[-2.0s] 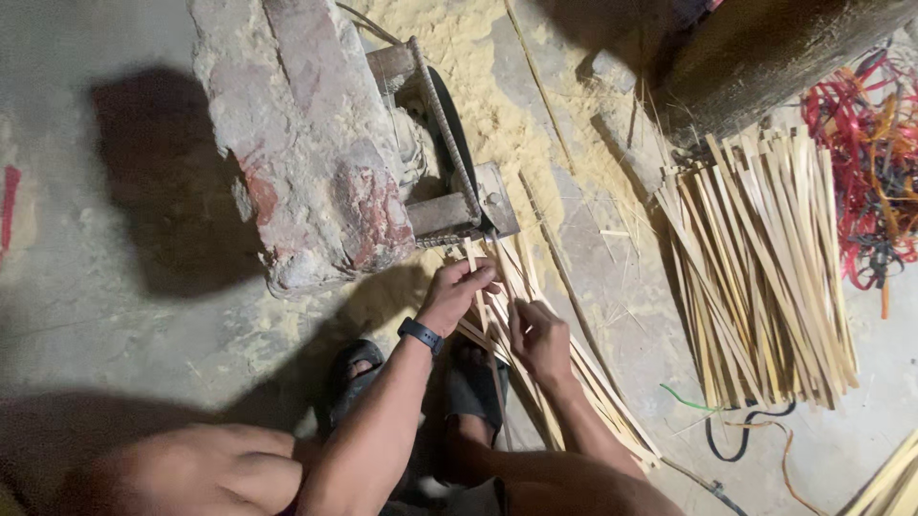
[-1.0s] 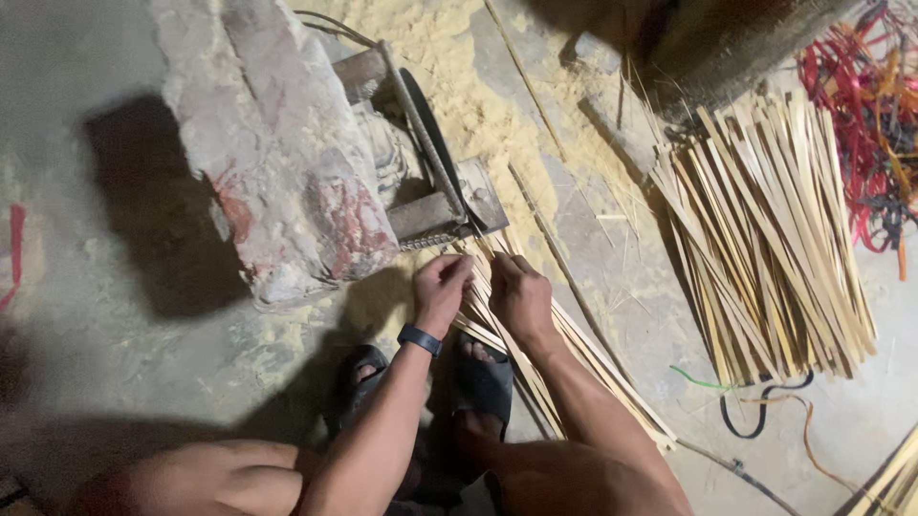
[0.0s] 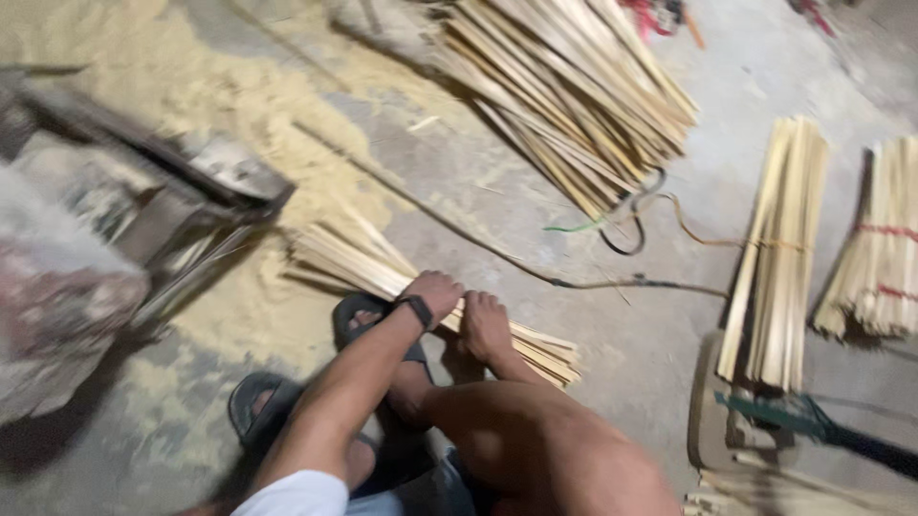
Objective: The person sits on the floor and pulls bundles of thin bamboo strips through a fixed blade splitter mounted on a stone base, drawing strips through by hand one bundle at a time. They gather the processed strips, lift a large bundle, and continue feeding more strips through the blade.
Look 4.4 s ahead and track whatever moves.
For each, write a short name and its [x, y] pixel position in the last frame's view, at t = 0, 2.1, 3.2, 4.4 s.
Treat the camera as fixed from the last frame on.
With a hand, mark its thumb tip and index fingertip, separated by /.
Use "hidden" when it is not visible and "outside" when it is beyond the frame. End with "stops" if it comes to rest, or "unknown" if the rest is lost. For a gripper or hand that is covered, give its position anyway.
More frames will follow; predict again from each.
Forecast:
bundle of bamboo strips: [438, 304] [547, 214] [346, 219] [330, 296]
left hand: [452, 296]/[455, 292] [436, 231]/[441, 198] [454, 226]/[450, 181] [320, 239]/[324, 231]
right hand: [465, 330]/[470, 301] [494, 218]/[496, 198] [450, 301]/[447, 194] [373, 245]/[365, 230]

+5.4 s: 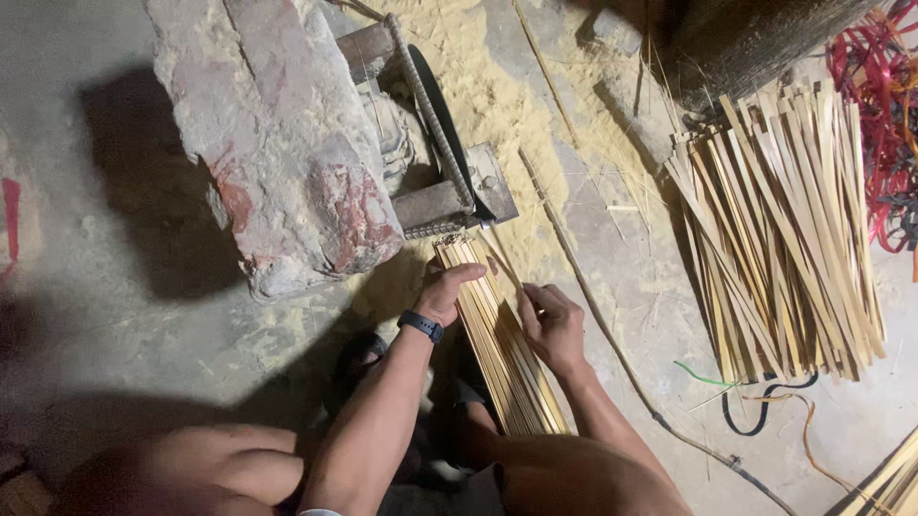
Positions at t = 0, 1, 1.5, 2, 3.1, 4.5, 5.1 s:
single bamboo strip: [522, 290] [517, 270] [532, 301] [575, 362] [575, 362] hidden hidden
right hand: [519, 292]/[518, 283] [505, 265]/[505, 255] [514, 310]/[519, 294] [512, 307]/[516, 308] [512, 292]/[511, 285] [519, 285]/[521, 270] [516, 302]/[514, 291]

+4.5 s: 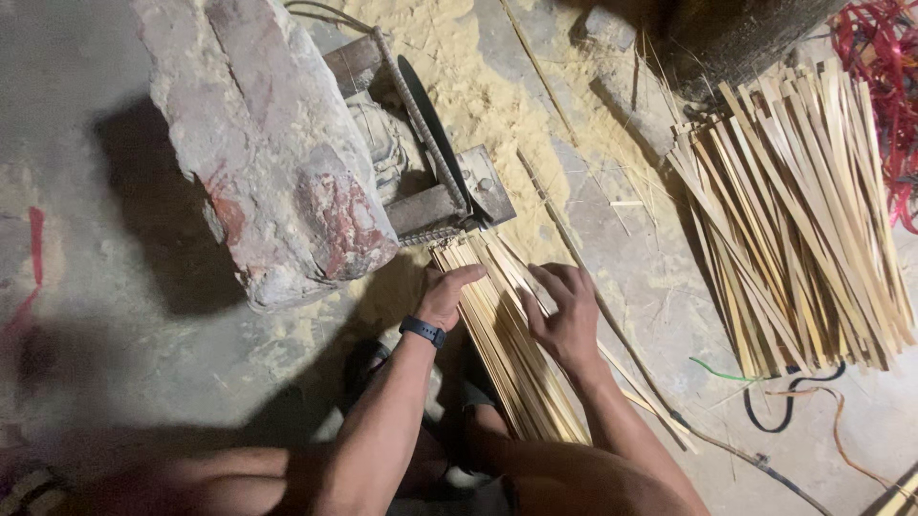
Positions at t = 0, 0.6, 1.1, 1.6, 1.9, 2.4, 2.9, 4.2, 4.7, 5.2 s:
right hand: [522, 284]/[524, 269] [520, 301]/[519, 291] [495, 257]/[499, 244] [513, 270]/[513, 265] [510, 264]/[509, 253] [507, 263]/[505, 252] [520, 300]/[518, 290] [521, 300]/[525, 288] [507, 265]/[507, 256] [520, 283]/[521, 279]

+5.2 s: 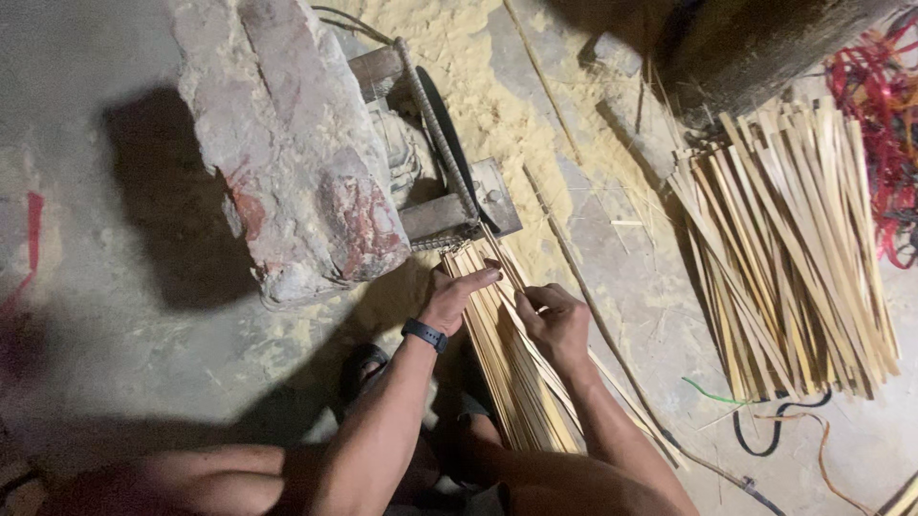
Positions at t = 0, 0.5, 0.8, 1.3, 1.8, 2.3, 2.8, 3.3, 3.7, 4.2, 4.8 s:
single bamboo strip: hidden hidden hidden [522, 273] [614, 350] stops
right hand: [522, 297]/[522, 293] [511, 276]/[511, 270] [505, 277]/[506, 260] [513, 280]/[511, 269] [525, 310]/[524, 297] [504, 271]/[504, 259] [507, 270]/[505, 260] [521, 292]/[521, 296] [522, 292]/[524, 281] [528, 303]/[525, 294] [535, 301]/[537, 283]

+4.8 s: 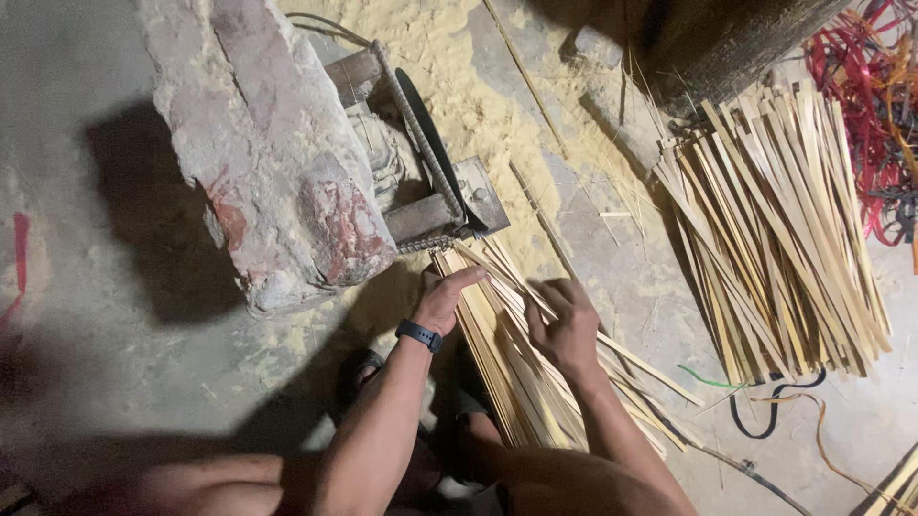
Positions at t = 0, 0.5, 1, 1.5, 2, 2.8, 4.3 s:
left hand: [480, 274]/[486, 269] [477, 277]/[482, 271] [481, 274]/[488, 269] [475, 272]/[482, 267] [483, 276]/[474, 268] [480, 273]/[482, 268] [477, 277]/[449, 268]
right hand: [526, 295]/[527, 277] [515, 292]/[513, 280] [517, 310]/[522, 290] [494, 267]/[494, 264] [513, 288]/[511, 284] [502, 274]/[503, 272] [495, 266]/[493, 254]

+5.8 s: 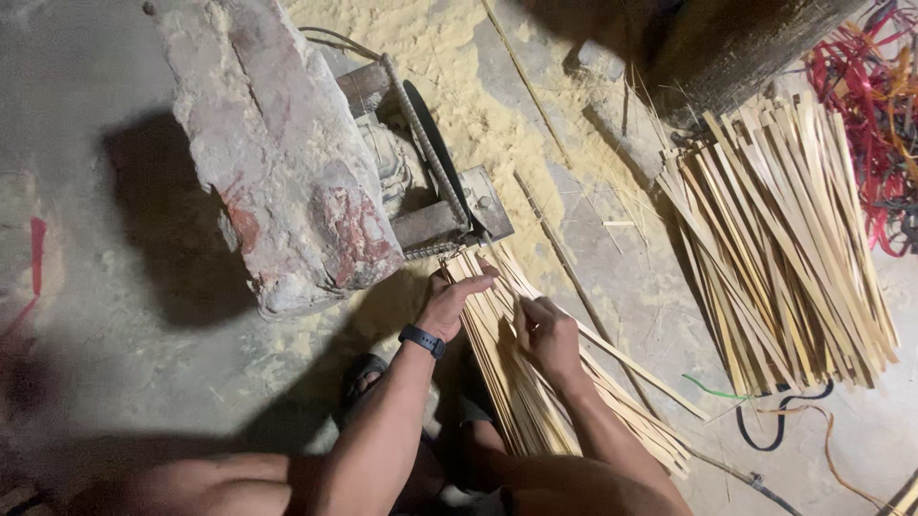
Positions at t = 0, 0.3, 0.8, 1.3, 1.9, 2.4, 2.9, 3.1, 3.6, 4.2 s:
left hand: [486, 281]/[485, 273] [484, 280]/[445, 278] [484, 283]/[467, 274] [489, 281]/[494, 277] [490, 286]/[488, 277] [480, 274]/[481, 284] [488, 279]/[490, 283] [476, 289]/[485, 280] [481, 286]/[451, 273] [486, 283]/[490, 278]
right hand: [518, 305]/[514, 298] [499, 282]/[500, 273] [509, 285]/[505, 277] [519, 313]/[517, 299] [521, 322]/[524, 300] [507, 280]/[503, 268] [519, 335]/[517, 322] [531, 313]/[530, 307] [526, 312]/[529, 295] [519, 322]/[518, 311]

